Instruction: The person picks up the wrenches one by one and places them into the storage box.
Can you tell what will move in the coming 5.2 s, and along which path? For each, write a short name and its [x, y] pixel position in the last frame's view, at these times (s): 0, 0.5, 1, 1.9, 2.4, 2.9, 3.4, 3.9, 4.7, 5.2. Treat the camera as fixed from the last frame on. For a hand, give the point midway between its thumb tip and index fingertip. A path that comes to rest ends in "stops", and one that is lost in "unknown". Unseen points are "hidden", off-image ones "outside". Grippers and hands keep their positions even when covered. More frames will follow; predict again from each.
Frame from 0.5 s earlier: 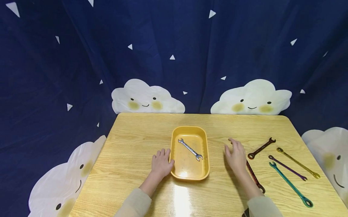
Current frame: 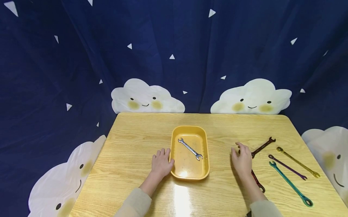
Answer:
right hand: [235, 146] [240, 150] [245, 154] [245, 157] [245, 157] [245, 157] [245, 157] [246, 156] [246, 154] [245, 151]

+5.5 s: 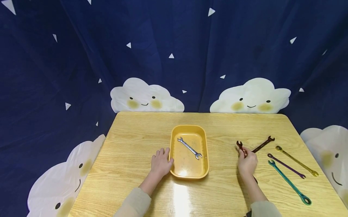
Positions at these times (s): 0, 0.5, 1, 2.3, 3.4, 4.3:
long red wrench: [247, 163] [244, 158] [239, 155] [223, 145] [207, 141] [194, 143]
right hand: [243, 149] [240, 145] [234, 141] [218, 132] [202, 128] [189, 130]

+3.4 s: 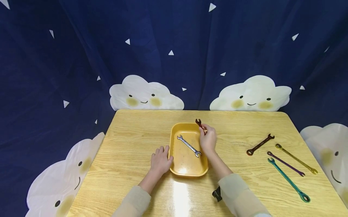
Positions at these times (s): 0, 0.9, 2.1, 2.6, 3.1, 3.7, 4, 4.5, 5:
long red wrench: [207, 139] [194, 141] [186, 148] [185, 151] [185, 154] stops
right hand: [202, 126] [189, 128] [181, 136] [180, 138] [180, 141] [180, 144] stops

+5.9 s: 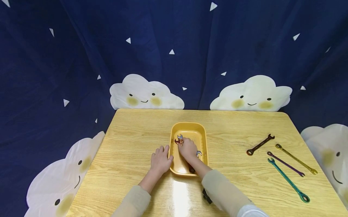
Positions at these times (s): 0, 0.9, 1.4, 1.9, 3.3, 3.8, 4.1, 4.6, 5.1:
right hand: [181, 143] [188, 134] [200, 129] [210, 130] [238, 143] [247, 147] [252, 150] [263, 154] [269, 159]

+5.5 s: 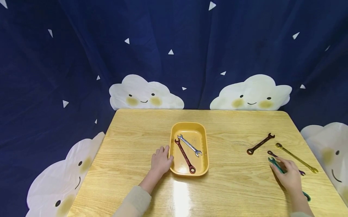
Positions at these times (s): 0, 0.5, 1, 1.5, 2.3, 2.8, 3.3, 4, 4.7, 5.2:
teal wrench: [289, 178] [289, 178] [289, 179] [289, 179] [289, 179] [289, 178] [289, 177] [285, 171] [277, 163] [269, 156]
right hand: [274, 162] [275, 164] [276, 164] [277, 164] [277, 164] [278, 163] [278, 162] [276, 156] [270, 148] [261, 143]

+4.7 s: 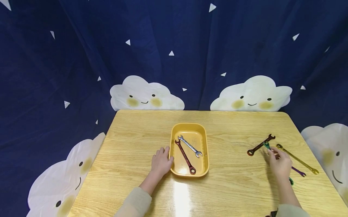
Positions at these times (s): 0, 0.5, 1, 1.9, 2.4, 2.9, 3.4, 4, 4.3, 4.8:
teal wrench: [278, 163] [269, 157] [258, 153] [238, 147] [229, 143] [221, 141] [216, 137] [208, 136] [204, 136] [199, 138]
right hand: [270, 149] [262, 144] [251, 139] [231, 134] [222, 131] [215, 128] [209, 125] [201, 123] [197, 123] [192, 125]

